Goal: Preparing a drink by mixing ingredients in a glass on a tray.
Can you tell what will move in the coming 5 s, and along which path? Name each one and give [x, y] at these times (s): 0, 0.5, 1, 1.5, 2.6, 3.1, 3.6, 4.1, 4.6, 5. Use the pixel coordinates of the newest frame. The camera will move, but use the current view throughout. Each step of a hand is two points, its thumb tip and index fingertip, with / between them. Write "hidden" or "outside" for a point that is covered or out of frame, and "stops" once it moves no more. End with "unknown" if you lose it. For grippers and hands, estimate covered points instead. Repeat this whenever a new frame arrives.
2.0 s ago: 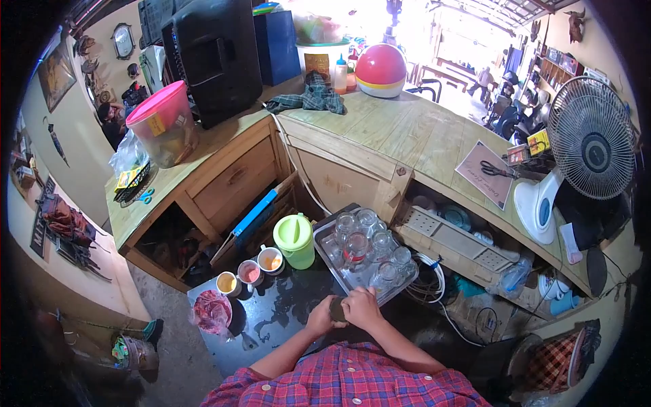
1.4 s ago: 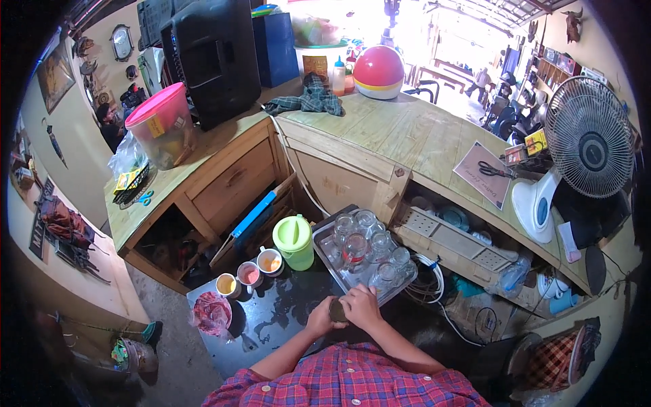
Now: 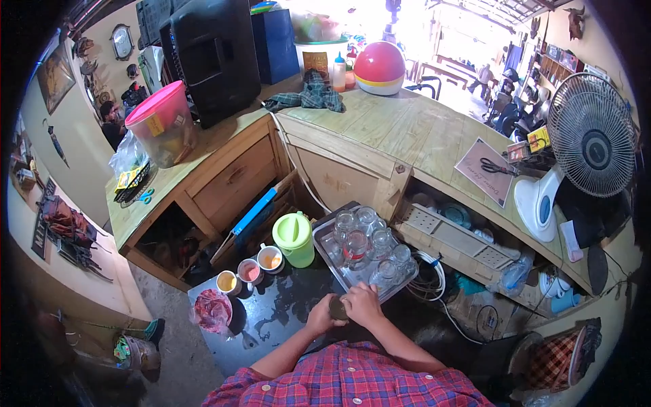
metal spoon: hidden [341, 305] [345, 306] hidden hidden hidden hidden hidden [360, 300] [360, 302]
left hand: [348, 322]/[337, 296] [348, 323]/[338, 297] [350, 322]/[333, 299] [348, 323]/[329, 307] [344, 324]/[327, 312] stops
right hand: [345, 301]/[345, 302] [346, 304]/[347, 303] [349, 304]/[350, 302] [346, 305]/[348, 304] [345, 301]/[346, 301] [346, 301]/[346, 300] [346, 300]/[348, 301] [346, 301]/[348, 301] [374, 298]/[373, 294] [374, 299]/[373, 298]

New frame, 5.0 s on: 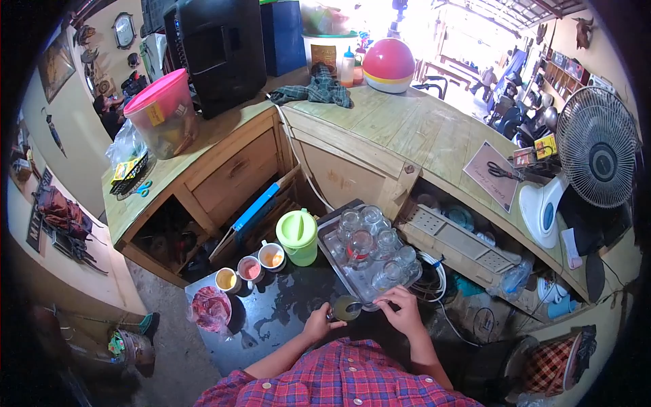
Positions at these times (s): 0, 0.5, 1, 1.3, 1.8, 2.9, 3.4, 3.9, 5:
metal spoon: [364, 304] [385, 288] [376, 293] [375, 294] [377, 294] [365, 294] [360, 297] [359, 300] [379, 291]
plastic bag of red syrup: [211, 308] [211, 308] [209, 304] [208, 305] [213, 308] [326, 291] [332, 283] [334, 282] [209, 307]
left hand: [346, 323]/[328, 312] [331, 320]/[316, 304] [227, 312]/[217, 309] [221, 304]/[210, 302] [200, 303]/[201, 301] [325, 292]/[325, 271] [345, 290]/[329, 272] [346, 289]/[332, 273] [232, 300]/[217, 293]
right hand: [379, 302]/[378, 300] [399, 285]/[399, 278] [381, 294]/[377, 291] [378, 295]/[374, 293] [382, 297]/[377, 294] [370, 306]/[366, 313] [365, 308]/[362, 317] [365, 309]/[362, 319] [383, 304]/[379, 312]

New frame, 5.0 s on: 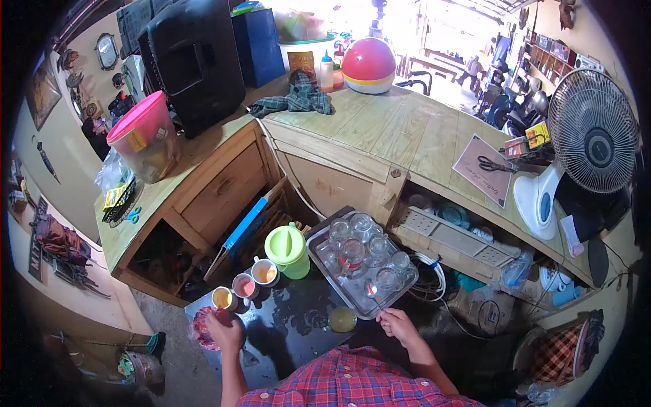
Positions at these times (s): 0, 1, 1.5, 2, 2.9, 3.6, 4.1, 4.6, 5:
metal spoon: [375, 299] [364, 318] [366, 322] [364, 317] [364, 323] [363, 314] stops
left hand: [231, 317]/[216, 311] [327, 333]/[325, 327] [327, 332]/[324, 326] [328, 332]/[325, 326] [325, 336]/[325, 328] [333, 334]/[332, 306] [334, 333]/[331, 306] [335, 333]/[326, 306] [337, 332]/[324, 307]
right hand: [381, 313]/[377, 320] [380, 322]/[375, 317] [384, 322]/[379, 319] [380, 322]/[375, 317] [378, 320]/[372, 316] [377, 315]/[370, 312] stops

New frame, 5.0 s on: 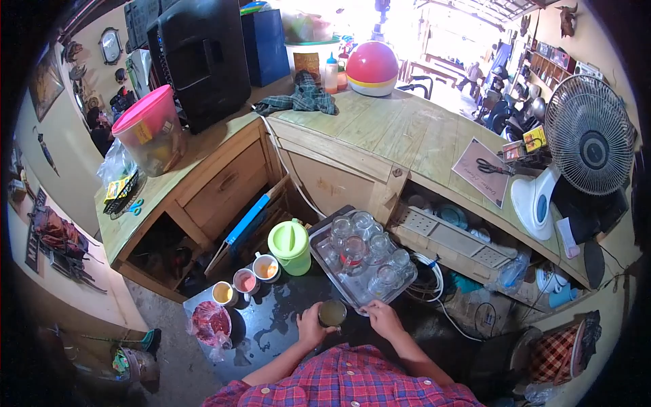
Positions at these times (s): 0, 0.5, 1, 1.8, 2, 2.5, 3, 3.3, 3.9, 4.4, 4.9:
metal spoon: [357, 309] [355, 316] [350, 315] [350, 315] [346, 309] [345, 315] [345, 317] [347, 314] [347, 309] [350, 306] [354, 307]
left hand: [336, 329]/[323, 304] [332, 328]/[320, 301] [328, 330]/[315, 304] [329, 328]/[314, 301] [329, 328]/[316, 298] [326, 329]/[311, 304] [327, 326]/[310, 304] [324, 321]/[308, 300] [326, 324]/[309, 299] [332, 323]/[312, 298] [330, 322]/[317, 287]

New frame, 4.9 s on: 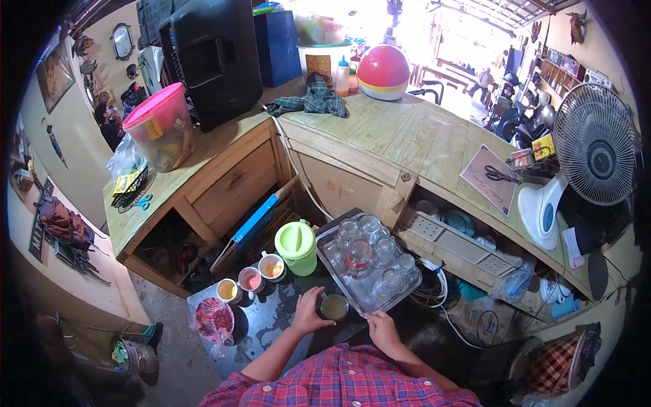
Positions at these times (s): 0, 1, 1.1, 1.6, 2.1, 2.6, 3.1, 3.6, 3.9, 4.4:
metal spoon: [358, 309] [363, 316] [355, 309] [331, 316] [336, 319] [337, 298] [335, 304] [337, 316] [335, 316] [342, 296]
left hand: [333, 324]/[322, 288] [338, 326]/[326, 316] [338, 326]/[327, 316] [340, 325]/[329, 315] [339, 324]/[325, 319] [337, 326]/[328, 317] stops
right hand: [370, 321]/[365, 316] [376, 327]/[370, 321] [371, 318]/[366, 312] [350, 317]/[344, 314] [359, 316]/[351, 315] [355, 304]/[351, 305] [353, 310]/[348, 308] [353, 316]/[348, 315] [352, 318]/[347, 317] [355, 307]/[350, 305]

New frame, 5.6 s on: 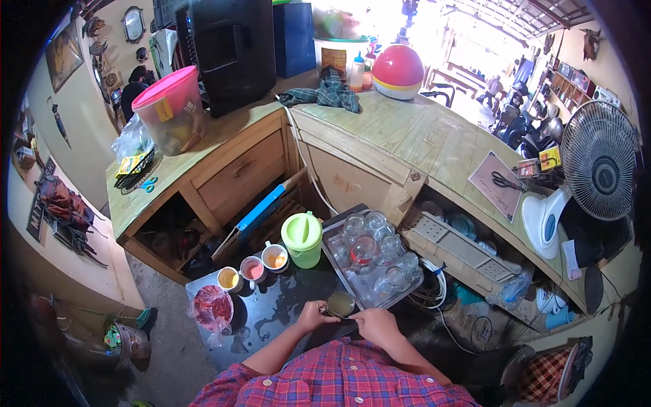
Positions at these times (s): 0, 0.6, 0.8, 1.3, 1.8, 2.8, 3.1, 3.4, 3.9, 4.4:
metal spoon: [339, 315] [347, 319] [334, 306] [337, 293] [338, 319] [359, 301] [347, 322] [358, 296] [346, 291] [326, 313]
right hand: [360, 318]/[354, 316] [362, 321]/[356, 318] [353, 311]/[345, 308] [354, 303]/[348, 301] [357, 322]/[351, 319] [376, 308]/[368, 302] [367, 327]/[360, 323] [373, 304]/[367, 300] [364, 299]/[358, 296] [348, 317]/[339, 312]

